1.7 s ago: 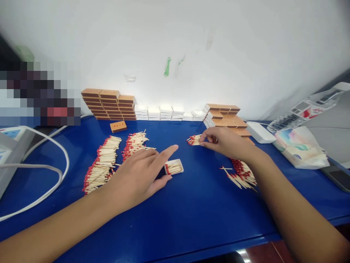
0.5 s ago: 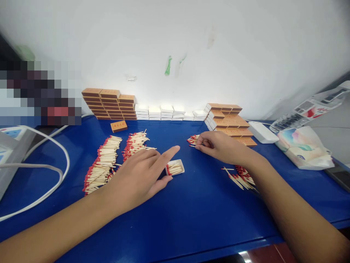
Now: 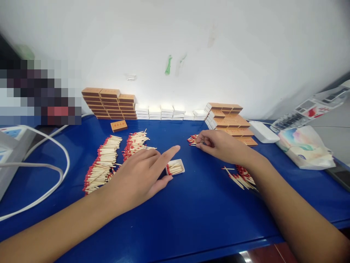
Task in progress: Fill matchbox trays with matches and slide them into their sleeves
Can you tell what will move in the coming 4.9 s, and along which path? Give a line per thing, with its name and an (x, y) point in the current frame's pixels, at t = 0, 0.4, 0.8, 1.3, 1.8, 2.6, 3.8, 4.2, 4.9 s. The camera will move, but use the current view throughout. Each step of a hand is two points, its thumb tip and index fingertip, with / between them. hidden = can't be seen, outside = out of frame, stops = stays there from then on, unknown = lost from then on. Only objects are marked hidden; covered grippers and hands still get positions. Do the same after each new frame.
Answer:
red-tipped match: hidden (196, 146) (195, 147) (174, 163) hidden hidden hidden hidden hidden
red-tipped match: hidden hidden hidden hidden hidden (195, 144) (175, 163) hidden hidden
red-tipped match: hidden hidden hidden hidden hidden hidden hidden (190, 147) (198, 143)
right hand: (197, 144)/(200, 146) (197, 144)/(200, 148) (196, 145)/(200, 149) (182, 163)/(183, 167) (198, 141)/(196, 142) (200, 143)/(203, 146) (181, 164)/(184, 169) (197, 144)/(196, 145) (205, 140)/(207, 144)

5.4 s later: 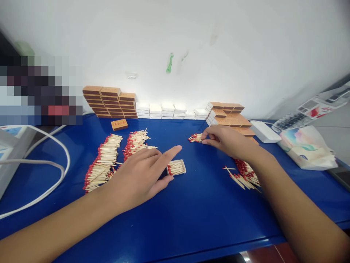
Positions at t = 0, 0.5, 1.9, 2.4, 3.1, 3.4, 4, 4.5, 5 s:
red-tipped match: hidden hidden hidden (195, 142) (195, 144) (195, 143) (177, 160) hidden hidden
right hand: (203, 140)/(204, 142) (194, 146)/(199, 149) (202, 140)/(201, 142) (200, 141)/(203, 145) (197, 143)/(203, 146) (197, 142)/(203, 145) (184, 159)/(188, 162) (197, 142)/(195, 144) (202, 141)/(205, 144)

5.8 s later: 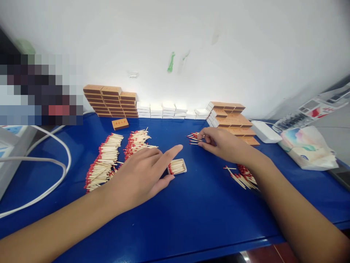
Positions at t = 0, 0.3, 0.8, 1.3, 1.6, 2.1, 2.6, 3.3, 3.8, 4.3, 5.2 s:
red-tipped match: (196, 144) (195, 144) (176, 158) hidden hidden hidden hidden hidden hidden hidden hidden
red-tipped match: hidden hidden hidden hidden (195, 141) (194, 144) (193, 144) (174, 163) hidden hidden hidden
right hand: (200, 143)/(201, 144) (199, 143)/(203, 147) (186, 158)/(188, 161) (199, 140)/(197, 142) (200, 141)/(206, 145) (198, 142)/(201, 146) (199, 142)/(200, 146) (184, 162)/(185, 166) (196, 142)/(193, 142) (203, 138)/(204, 141) (202, 140)/(203, 140)

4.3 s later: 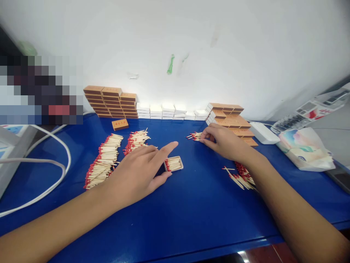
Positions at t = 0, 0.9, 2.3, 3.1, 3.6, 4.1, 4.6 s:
red-tipped match: hidden (198, 141) (196, 145) (180, 155) hidden hidden hidden
red-tipped match: hidden hidden hidden hidden hidden (197, 142) (181, 157)
right hand: (202, 139)/(203, 141) (201, 140)/(202, 141) (196, 142)/(198, 146) (186, 153)/(188, 157) (188, 148)/(186, 149) (202, 140)/(203, 143) (188, 156)/(189, 160)

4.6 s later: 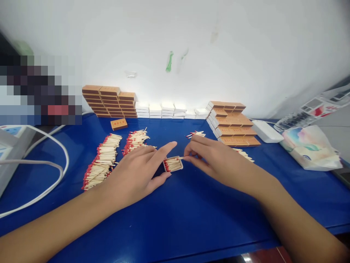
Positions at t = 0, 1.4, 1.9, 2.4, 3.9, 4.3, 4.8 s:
red-tipped match: hidden (199, 139) (199, 139) (182, 155) hidden hidden hidden
left hand: (167, 170)/(176, 144) (166, 170)/(177, 144) (166, 171)/(177, 144) (167, 171)/(176, 144) (169, 173)/(169, 169) (169, 173)/(169, 169) (166, 171)/(171, 158)
right hand: (188, 156)/(189, 160) (202, 138)/(201, 139) (201, 138)/(202, 140) (186, 153)/(187, 157) (182, 160)/(179, 163) (182, 163)/(181, 166) (198, 136)/(200, 139)

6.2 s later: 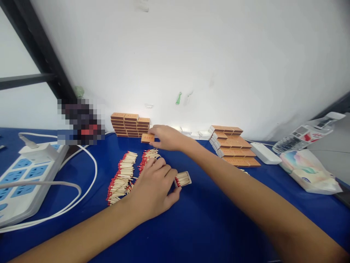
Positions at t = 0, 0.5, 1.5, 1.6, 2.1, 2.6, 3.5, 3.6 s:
white matchbox tray: (183, 179) (174, 160) (175, 159) (175, 159) (178, 161) (183, 165) hidden hidden
orange matchbox sleeve: (148, 138) (191, 159) (193, 159) (193, 160) (192, 159) (188, 164) (228, 130) (239, 131)
left hand: (179, 184)/(176, 178) (170, 166)/(167, 161) (172, 165)/(170, 159) (173, 166)/(170, 160) (175, 168)/(174, 160) (180, 175)/(179, 163) (177, 170)/(183, 171) (179, 171)/(181, 174)
right hand: (152, 143)/(151, 140) (196, 168)/(191, 158) (196, 167)/(192, 156) (196, 167)/(192, 156) (196, 166)/(191, 154) (195, 174)/(189, 158) (228, 133)/(228, 126) (237, 132)/(240, 127)

